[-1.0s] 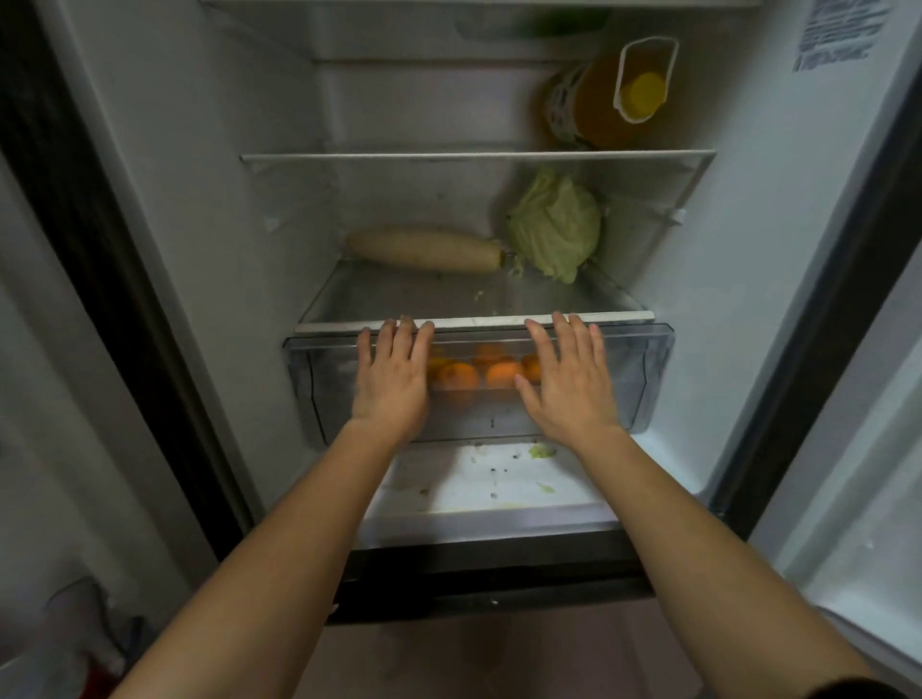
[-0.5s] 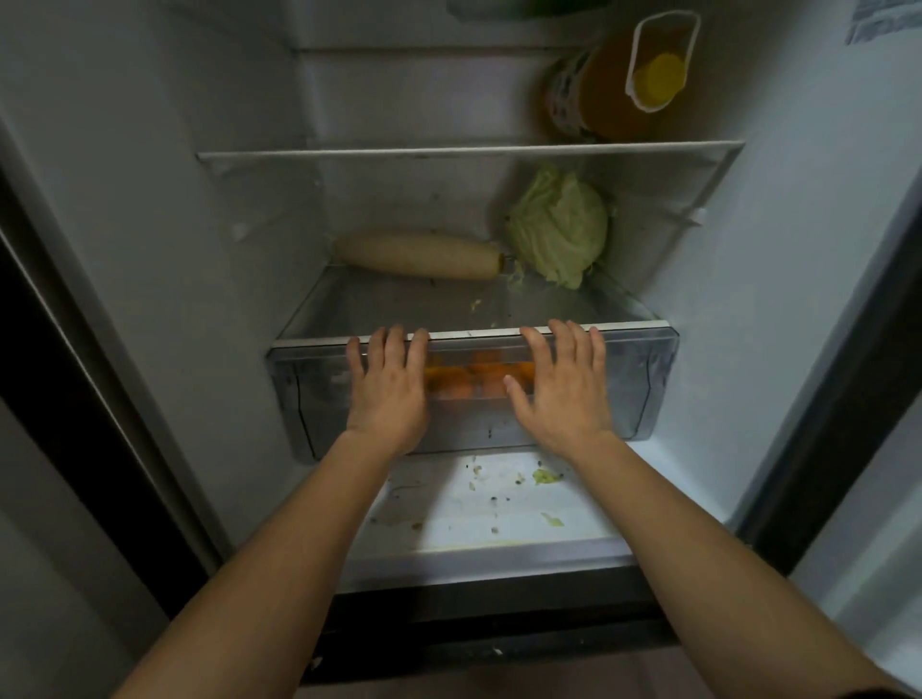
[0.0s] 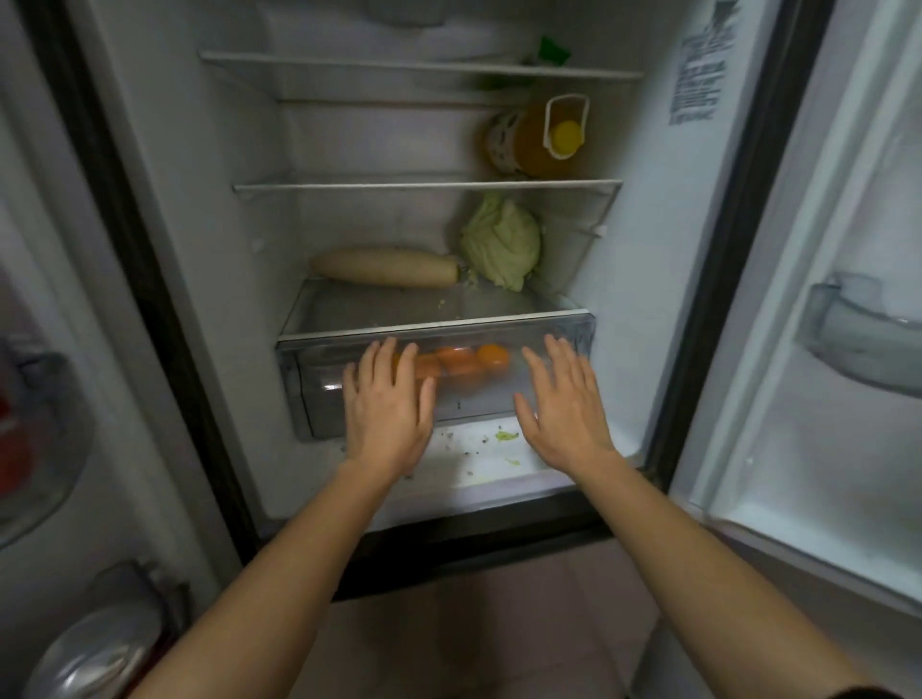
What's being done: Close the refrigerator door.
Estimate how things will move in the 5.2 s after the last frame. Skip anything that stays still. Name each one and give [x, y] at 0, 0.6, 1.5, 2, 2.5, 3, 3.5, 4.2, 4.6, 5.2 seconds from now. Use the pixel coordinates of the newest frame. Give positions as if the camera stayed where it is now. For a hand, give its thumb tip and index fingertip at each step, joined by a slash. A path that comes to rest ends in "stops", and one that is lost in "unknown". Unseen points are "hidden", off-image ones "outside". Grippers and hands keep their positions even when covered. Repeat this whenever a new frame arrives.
refrigerator door with empty racks and a paper sheet: [836, 295] [836, 295] outside outside [716, 285] [663, 280] [696, 265] [643, 311] stops
refrigerator door with soda can racks and torn papers: [72, 418] [72, 418] [72, 418] [72, 418] [72, 418] [72, 418] [72, 418] [72, 418] outside [225, 342]
left hand: [426, 380]/[407, 353] [834, 489]/[791, 403] outside [752, 394]/[687, 318] [601, 408]/[531, 357] [516, 390]/[477, 340] [503, 387]/[482, 347] unknown
right hand: [520, 395]/[530, 353] outside outside outside [644, 519]/[658, 451] [586, 512]/[586, 434] [598, 511]/[589, 433] outside outside [472, 632]/[454, 563]

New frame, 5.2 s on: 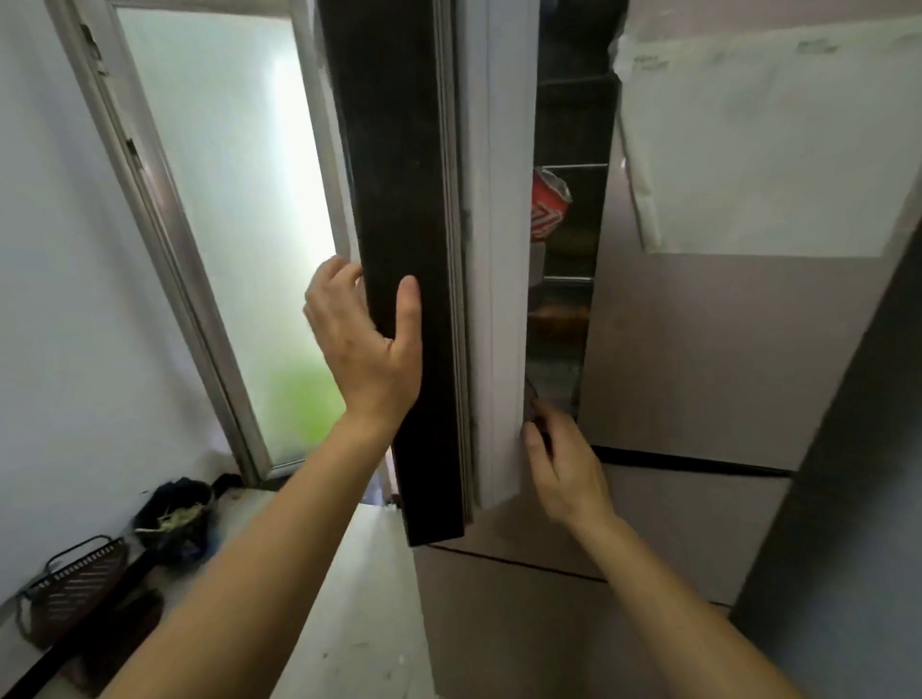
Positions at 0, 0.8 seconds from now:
refrigerator door with soda can racks and torn papers: [432, 259] [469, 236]
left hand: [403, 278]/[368, 270] [578, 291]/[531, 249]
right hand: [528, 426]/[531, 402] [623, 397]/[649, 346]

